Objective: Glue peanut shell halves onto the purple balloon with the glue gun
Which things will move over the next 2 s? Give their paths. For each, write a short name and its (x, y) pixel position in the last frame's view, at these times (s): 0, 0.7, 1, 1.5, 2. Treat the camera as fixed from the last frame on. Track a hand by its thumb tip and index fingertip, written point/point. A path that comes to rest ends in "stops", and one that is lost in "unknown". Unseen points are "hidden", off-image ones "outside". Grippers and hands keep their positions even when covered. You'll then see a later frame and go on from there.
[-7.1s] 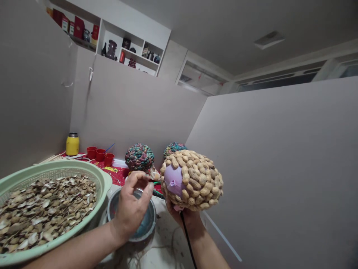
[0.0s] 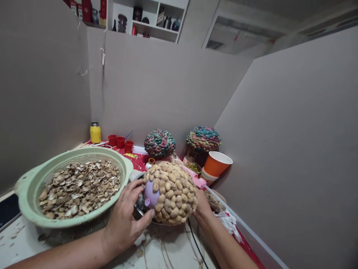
purple balloon covered in peanut shells: (169, 193) (164, 191) (164, 194) (160, 196) (159, 195)
left hand: (147, 208)/(147, 190) (149, 213)/(147, 190) (147, 215)/(145, 193) (135, 224)/(140, 198) (133, 224)/(136, 195)

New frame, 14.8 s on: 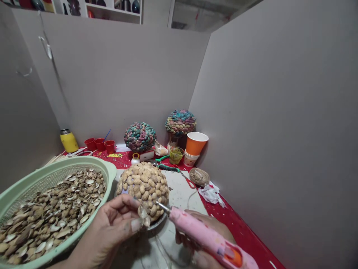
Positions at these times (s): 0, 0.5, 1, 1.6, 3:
pink glue gun: (202, 237) (191, 255) (187, 253) (187, 249) (189, 247)
peanut shell half: (144, 216) (146, 224) (149, 227) (148, 219) (148, 220)
left hand: (145, 220)/(140, 210) (148, 222)/(142, 208) (151, 225)/(144, 221) (148, 223)/(143, 217) (146, 223)/(142, 214)
right hand: (196, 267)/(181, 250) outside/(186, 261) outside/(184, 262) outside/(183, 256) (180, 268)/(186, 256)

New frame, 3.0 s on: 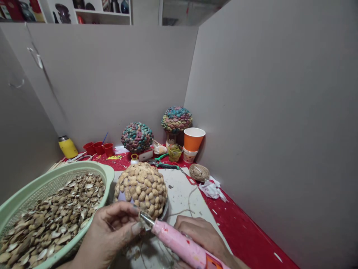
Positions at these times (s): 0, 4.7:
pink glue gun: (185, 246) (192, 222)
right hand: (175, 268)/(183, 256) (183, 220)/(190, 226)

